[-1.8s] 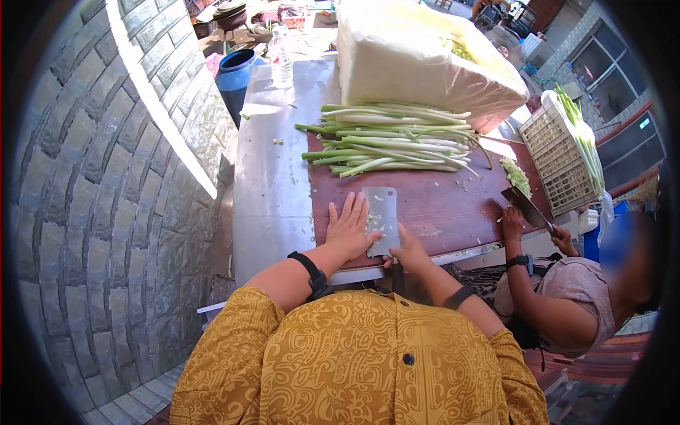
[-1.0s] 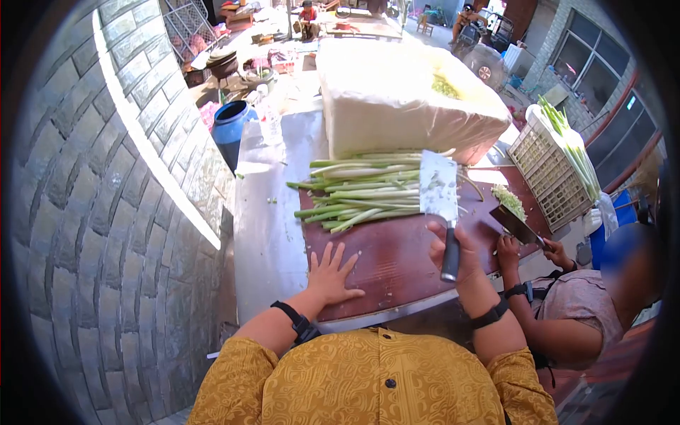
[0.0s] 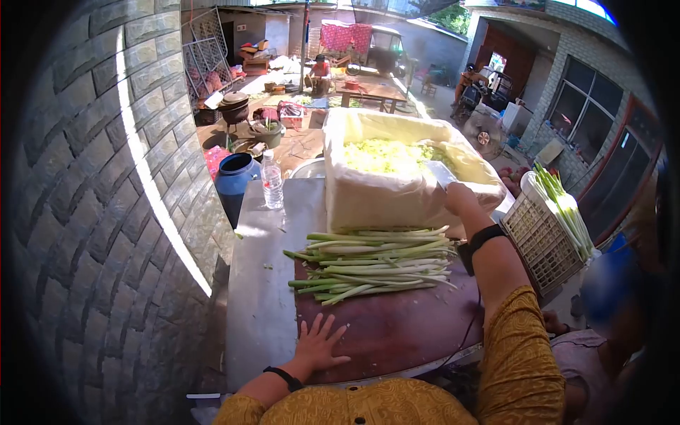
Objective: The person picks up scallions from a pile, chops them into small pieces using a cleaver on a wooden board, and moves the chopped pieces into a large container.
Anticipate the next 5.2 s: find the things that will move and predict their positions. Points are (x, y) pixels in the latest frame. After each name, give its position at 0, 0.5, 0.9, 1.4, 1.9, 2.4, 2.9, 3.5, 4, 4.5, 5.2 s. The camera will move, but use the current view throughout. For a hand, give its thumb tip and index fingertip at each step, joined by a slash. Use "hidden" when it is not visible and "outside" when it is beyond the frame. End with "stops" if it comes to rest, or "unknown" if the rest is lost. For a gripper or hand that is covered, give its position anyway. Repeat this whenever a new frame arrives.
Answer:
steel cleaver with dark handle: (442, 176) (475, 249) (429, 314) (431, 325) (430, 328) (429, 328) (430, 329) (429, 330) (439, 337) (448, 343) (431, 346)
thick white-stemmed scallion: hidden hidden hidden hidden hidden (407, 261) (432, 246) (454, 222) (377, 308) (376, 331) (361, 332)
right hand: (448, 196)/(448, 196) (489, 264)/(484, 256) (435, 342)/(434, 337) (430, 343)/(429, 345) (430, 345)/(428, 346) (429, 345)/(427, 347) (428, 346)/(427, 347) (429, 346)/(428, 347) (439, 352)/(438, 353) (451, 363)/(450, 364) unknown

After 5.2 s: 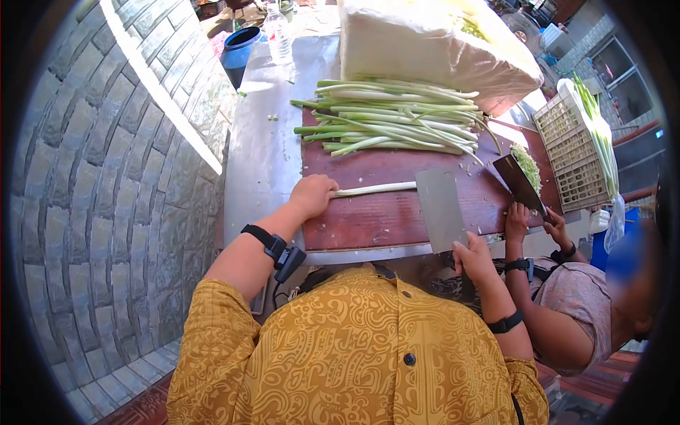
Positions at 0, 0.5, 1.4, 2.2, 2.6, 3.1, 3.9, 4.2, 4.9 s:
steel cleaver with dark handle: (453, 216) (440, 215) (428, 219) (402, 225) (391, 222) (377, 212) (367, 189) (363, 192) (358, 193)
thick white-stemmed scallion: (374, 189) (375, 193) (363, 185) (365, 195) (357, 198) (356, 197) (346, 194) (343, 194) (352, 200)
left hand: (333, 193)/(334, 191) (329, 182)/(331, 178) (329, 187)/(328, 186) (335, 203)/(332, 193) (313, 206)/(313, 203) (308, 198)/(309, 196) (312, 194)/(314, 189) (311, 197)/(313, 192) (309, 196)/(310, 195)

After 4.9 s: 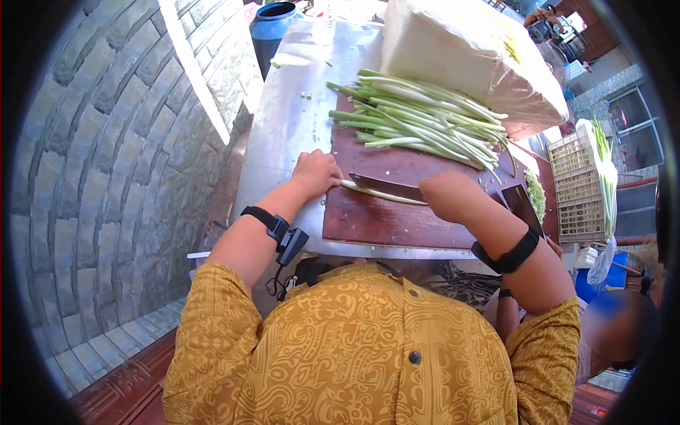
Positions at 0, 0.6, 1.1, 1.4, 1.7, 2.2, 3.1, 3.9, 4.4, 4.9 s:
steel cleaver with dark handle: (393, 189) (417, 206) (418, 211) (440, 217) (455, 222) (478, 231) (492, 229) (419, 228) (422, 226) (413, 195)
thick white-stemmed scallion: (379, 194) (379, 201) (381, 206) (380, 206) (383, 206) (384, 205) (385, 207) stops
left hand: (336, 183)/(337, 181) (335, 180)/(337, 179) (350, 193)/(350, 189) (350, 191)/(349, 188) (350, 190)/(350, 189) (351, 191)/(350, 189) (353, 193)/(354, 188) (352, 205)/(354, 194) (351, 204)/(354, 201) (344, 204)/(347, 200)
right hand: (437, 197)/(433, 197) (458, 215)/(456, 217) (454, 223)/(453, 222) (464, 231)/(464, 228) (479, 239)/(480, 235) (495, 246)/(495, 243) (515, 250)/(515, 248) (432, 260)/(439, 260) (431, 257)/(437, 259) (421, 228)/(426, 229)

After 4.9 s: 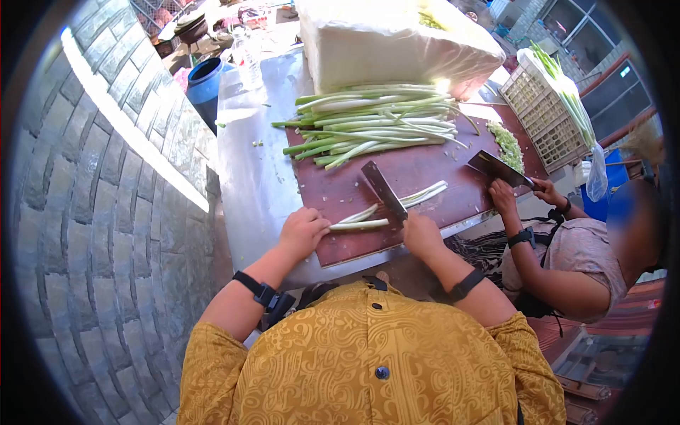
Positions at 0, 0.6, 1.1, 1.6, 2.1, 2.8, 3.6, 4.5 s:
steel cleaver with dark handle: (387, 195) (479, 215) (477, 216) (430, 205) (446, 214) (446, 241) (398, 197) (448, 204)
thick white-stemmed scallion: (370, 215) (414, 195) (409, 194) (378, 208) (375, 200) (373, 203) (366, 180) (366, 176)
thin green scallion: hidden hidden hidden hidden hidden (383, 138) (349, 194) (381, 210)
left hand: (326, 230)/(328, 226) (413, 191)/(413, 185) (408, 204)/(412, 194) (371, 224)/(377, 211) (371, 208)/(373, 200) (360, 143)/(359, 139) (312, 207)/(313, 202) (360, 216)/(364, 204)
right hand: (405, 223)/(411, 221) (486, 245)/(488, 244) (486, 245)/(489, 243) (448, 229)/(451, 229) (457, 242)/(460, 240) (467, 267)/(471, 265) (426, 207)/(423, 205) (472, 225)/(478, 225)

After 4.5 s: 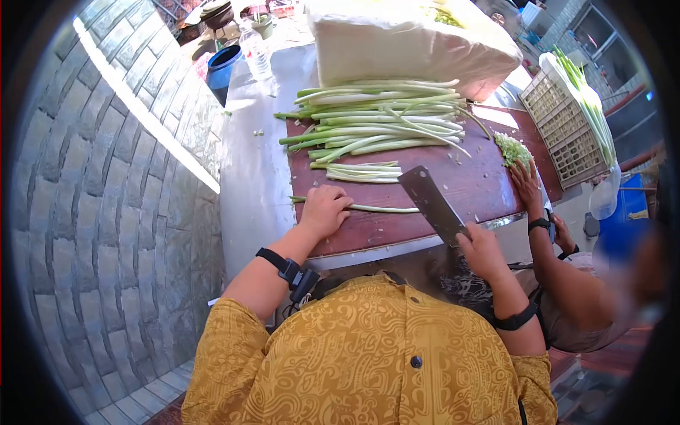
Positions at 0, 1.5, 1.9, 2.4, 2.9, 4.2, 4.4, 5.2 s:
steel cleaver with dark handle: (436, 209) (357, 199) (366, 207) (377, 216) (388, 225) (426, 229) (432, 218) (390, 231)
thin green scallion: (367, 208) (348, 201) (350, 201) (343, 215) (345, 213) (317, 207) (337, 208) (350, 209)
left hand: (345, 212)/(349, 200) (313, 198)/(312, 196) (312, 201)/(312, 199) (300, 210)/(302, 209) (297, 207)/(299, 206) (267, 196)/(268, 194) (292, 202)/(293, 199) (318, 221)/(317, 212)
right hand: (459, 235)/(466, 236) (396, 198)/(398, 199) (392, 212)/(394, 209) (391, 229)/(392, 227) (428, 236)/(429, 233) (460, 245)/(463, 242) (455, 244)/(463, 244) (410, 262)/(417, 257)

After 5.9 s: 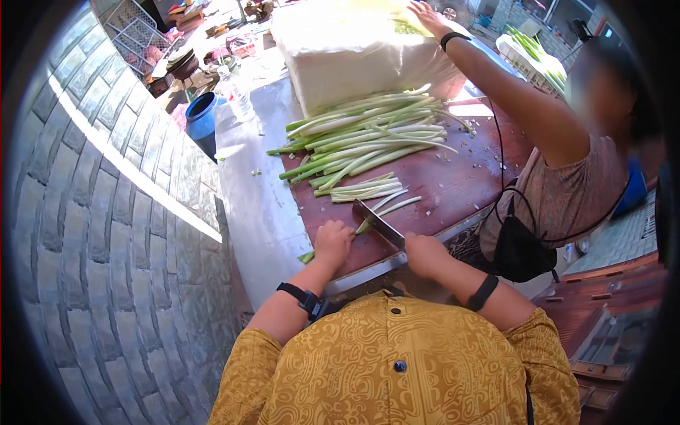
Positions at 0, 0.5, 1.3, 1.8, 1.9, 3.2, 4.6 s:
steel cleaver with dark handle: (381, 227) (406, 199) (452, 213) (422, 184) (416, 188) (419, 210) (413, 208)
thick white-stemmed scallion: (362, 190) (362, 190) (372, 187) (371, 189) (372, 190) (374, 210) (362, 216)
thin green scallion: (363, 224) (373, 209) (380, 200) (377, 202) (377, 202) (378, 221) (365, 224)
left hand: (352, 237)/(352, 235) (356, 208)/(354, 204) (376, 209)/(377, 200) (381, 210)/(380, 189) (381, 212)/(381, 192) (385, 219)/(379, 216) (392, 218)/(391, 210)
right hand: (413, 250)/(413, 245) (427, 229)/(431, 226) (466, 241)/(467, 237) (435, 215)/(440, 210) (431, 216)/(435, 212) (441, 231)/(442, 229) (437, 230)/(435, 225)

